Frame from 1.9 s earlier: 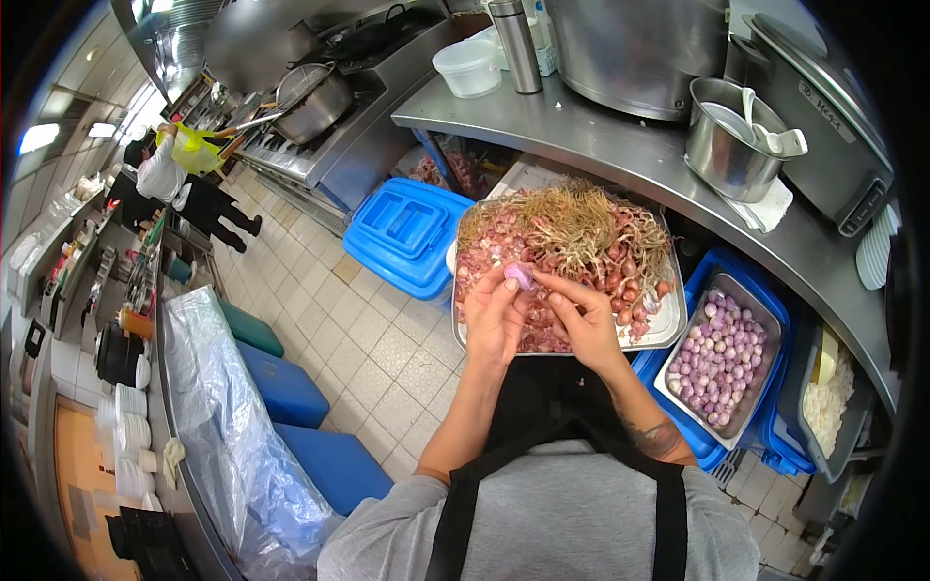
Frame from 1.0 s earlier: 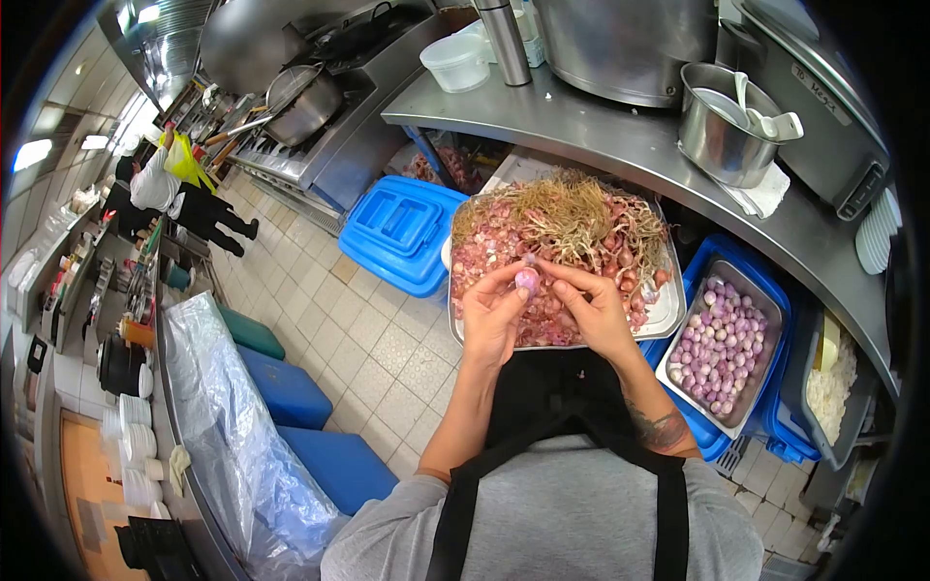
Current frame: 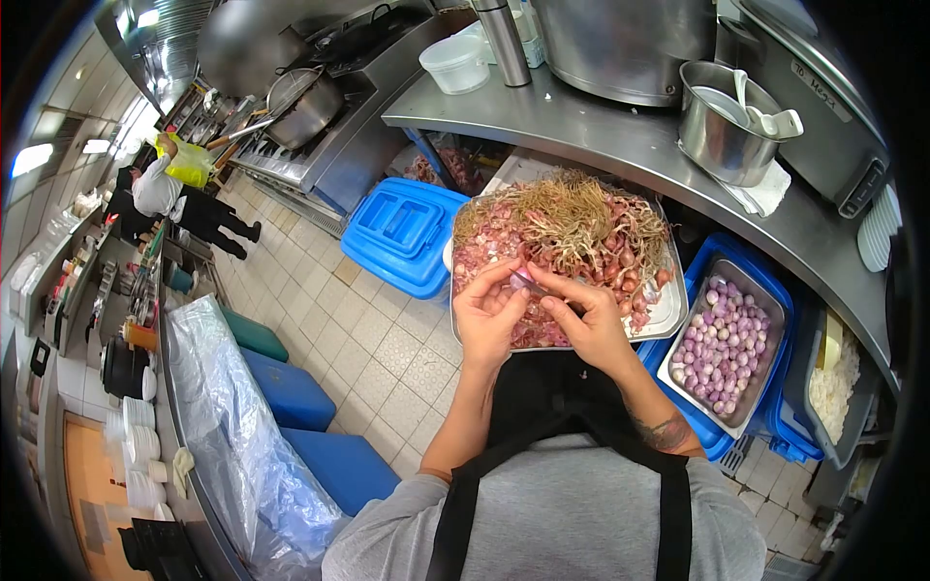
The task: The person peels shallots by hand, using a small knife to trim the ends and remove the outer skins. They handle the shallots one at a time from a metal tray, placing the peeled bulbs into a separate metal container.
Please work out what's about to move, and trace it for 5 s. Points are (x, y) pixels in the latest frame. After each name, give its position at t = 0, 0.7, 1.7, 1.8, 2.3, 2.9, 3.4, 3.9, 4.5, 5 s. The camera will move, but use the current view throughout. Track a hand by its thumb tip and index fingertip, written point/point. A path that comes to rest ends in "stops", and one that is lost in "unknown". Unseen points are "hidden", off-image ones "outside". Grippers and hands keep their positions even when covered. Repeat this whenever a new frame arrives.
small green-handled knife: (543, 292) (572, 269) (563, 284) (550, 291) (537, 297) (538, 296) (552, 295) (609, 295) (651, 295) (630, 296)
purple shallot: (520, 280) (510, 276) (505, 275) (505, 275) (506, 280) (508, 279) (514, 282) (644, 303) hidden hidden
left hand: (524, 292)/(515, 262) (513, 285)/(511, 255) (513, 287)/(501, 255) (515, 290)/(502, 257) (517, 294)/(499, 266) (517, 294)/(503, 266) (523, 299)/(509, 267) (647, 322)/(650, 287) (630, 289)/(627, 277) (628, 262)/(626, 258)
right hand: (548, 300)/(536, 271) (572, 273)/(566, 249) (560, 293)/(548, 262) (551, 302)/(539, 270) (544, 307)/(529, 279) (543, 306)/(530, 272) (553, 287)/(536, 268) (587, 300)/(585, 280) (651, 289)/(649, 272) (649, 281)/(644, 270)

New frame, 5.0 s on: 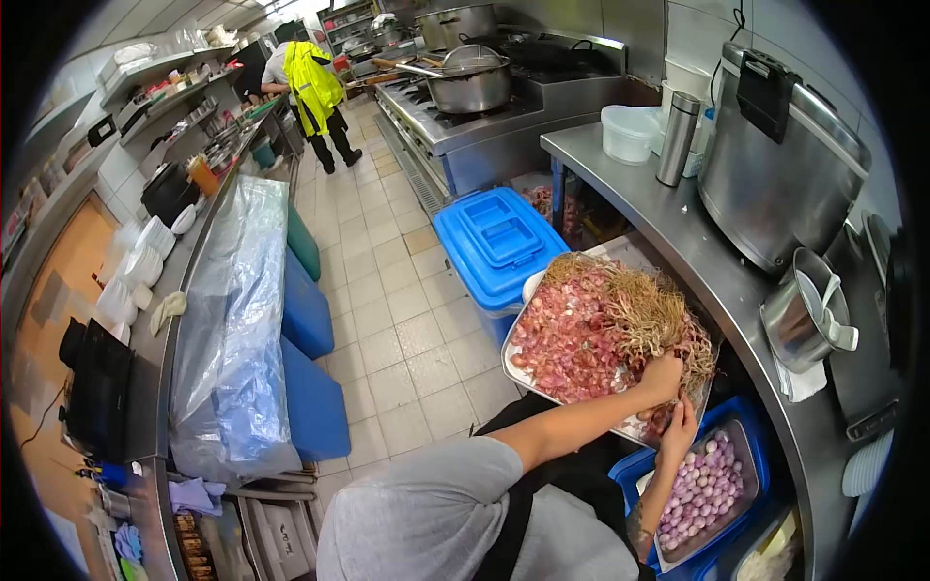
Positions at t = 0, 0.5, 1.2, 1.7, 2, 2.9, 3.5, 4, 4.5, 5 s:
small green-handled knife: (659, 405) (642, 395) (635, 397) (642, 398) (648, 395) (631, 370) (631, 372) (635, 368) (635, 371) (625, 363)
purple shallot: hidden (634, 367) (624, 369) (632, 369) (604, 339) (615, 347) (619, 354) (623, 352) (618, 348) (612, 343)
left hand: (671, 378)/(672, 374) (634, 372)/(636, 363) (622, 374)/(623, 362) (628, 378)/(632, 361) (608, 335)/(612, 328) (611, 348)/(615, 334) (615, 360)/(612, 341) (614, 361)/(619, 340) (614, 360)/(620, 331) (609, 351)/(611, 324)
right hand: (680, 402)/(680, 391) (646, 382)/(642, 372) (637, 381)/(634, 375) (652, 379)/(648, 379) (656, 375)/(655, 363) (621, 382)/(634, 351) (625, 381)/(634, 355) (633, 372)/(636, 358) (636, 370)/(634, 358) (625, 375)/(635, 345)

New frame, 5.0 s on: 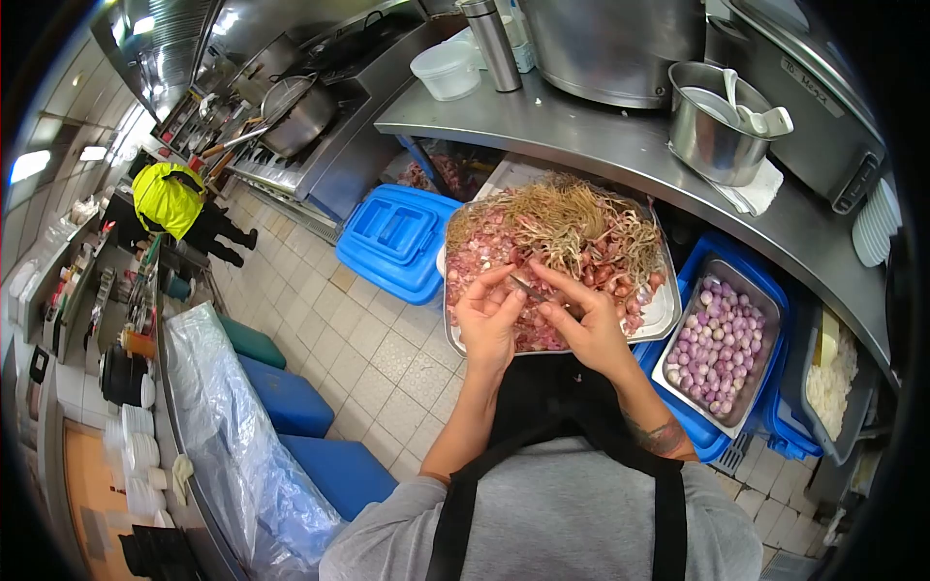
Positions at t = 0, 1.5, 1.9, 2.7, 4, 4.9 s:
small green-handled knife: (539, 296) (544, 293) (543, 305) (560, 301) (560, 287) (562, 287)
right hand: (546, 308)/(539, 271) (538, 304)/(533, 270) (540, 313)/(531, 278) (557, 286)/(542, 268) (551, 290)/(541, 262) (559, 276)/(545, 255)

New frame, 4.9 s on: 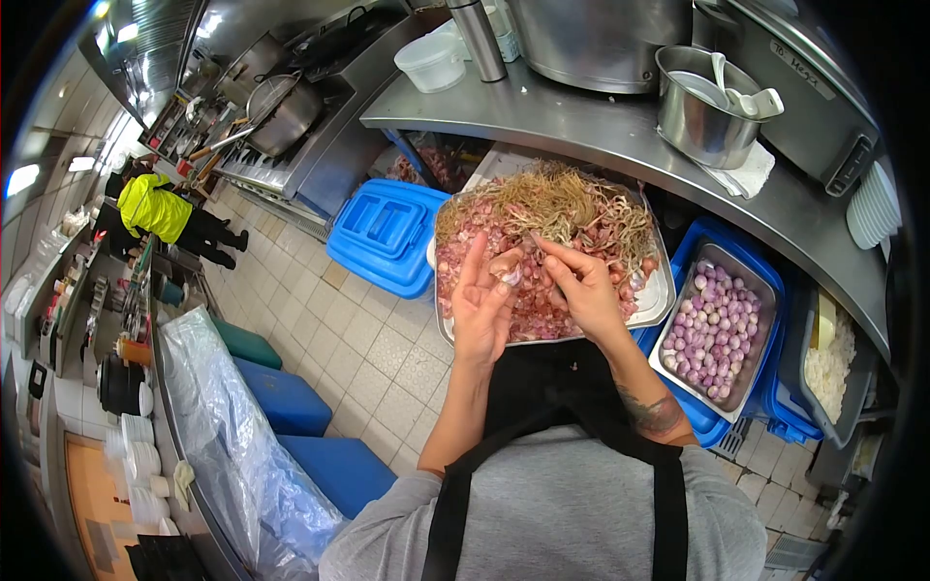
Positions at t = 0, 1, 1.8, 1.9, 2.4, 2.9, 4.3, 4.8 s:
small green-handled knife: (552, 275) (550, 273) (530, 286) (526, 283) (545, 278) (536, 289) (562, 251) (522, 284)
purple shallot: (509, 276) (510, 278) (502, 273) (501, 272) (506, 273) (508, 274) (462, 250) (476, 267)
left hand: (508, 284)/(493, 240) (512, 289)/(492, 243) (507, 285)/(495, 253) (508, 286)/(495, 254) (509, 286)/(500, 254) (510, 286)/(501, 258) (472, 264)/(457, 234) (486, 286)/(470, 250)
right hand: (549, 263)/(534, 243) (545, 275)/(532, 258) (529, 294)/(517, 263) (531, 293)/(519, 263) (543, 273)/(531, 250) (534, 288)/(522, 262) (554, 256)/(551, 218) (522, 302)/(505, 263)

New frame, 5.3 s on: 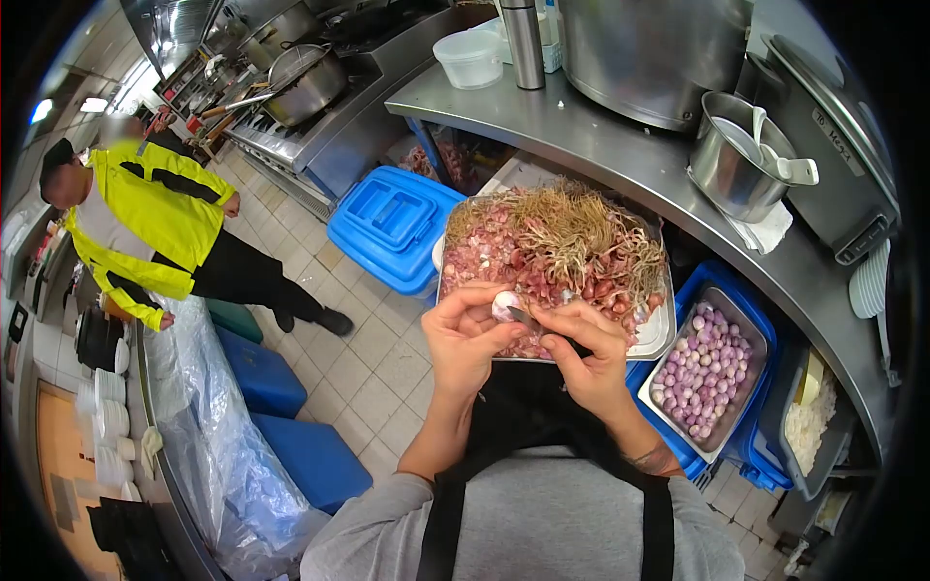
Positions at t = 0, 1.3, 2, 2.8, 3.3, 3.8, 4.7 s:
small green-handled knife: (541, 328) (556, 325) (549, 329) (562, 310) (551, 304) (574, 309) (583, 279)
purple shallot: (507, 305) (514, 306) (517, 307) (525, 282) (523, 282) (535, 285) (561, 270)
left hand: (519, 330)/(501, 290) (524, 328)/(510, 287) (526, 329)/(511, 294) (525, 301)/(521, 262) (524, 296)/(522, 261) (539, 299)/(534, 265) (564, 283)/(562, 255)
right hand: (543, 340)/(539, 310) (556, 344)/(536, 312) (549, 335)/(538, 306) (564, 295)/(549, 271) (549, 318)/(543, 282) (572, 299)/(557, 276) (585, 291)/(578, 263)

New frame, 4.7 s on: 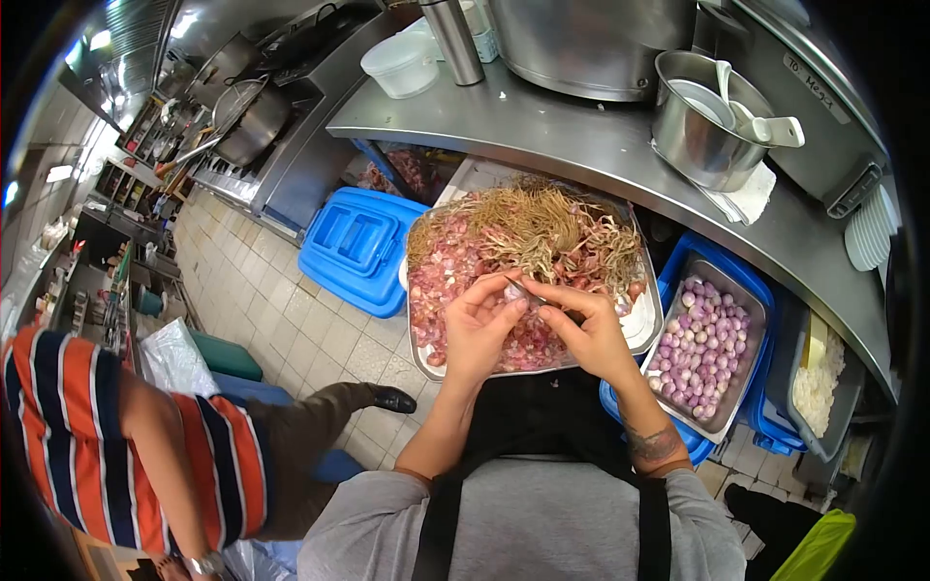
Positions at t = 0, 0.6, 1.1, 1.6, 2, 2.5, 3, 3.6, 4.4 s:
small green-handled knife: (539, 301) (518, 325) (536, 319) (509, 335) (508, 342) (528, 326) (528, 312) (513, 330) (509, 337)
purple shallot: (514, 293) (490, 310) (495, 320) (481, 316) (481, 324) (486, 319) (471, 303) (480, 318) (470, 310)
left hand: (521, 305)/(515, 275) (496, 321)/(489, 288) (493, 334)/(487, 296) (482, 328)/(470, 292) (484, 334)/(474, 302) (484, 334)/(477, 297) (473, 316)/(463, 285) (479, 328)/(472, 296) (474, 321)/(461, 288)
right hand: (543, 314)/(532, 283) (524, 337)/(511, 302) (534, 313)/(520, 285) (511, 350)/(500, 311) (515, 357)/(501, 322) (526, 317)/(510, 291) (531, 318)/(521, 288) (514, 336)/(498, 311) (511, 347)/(499, 307)

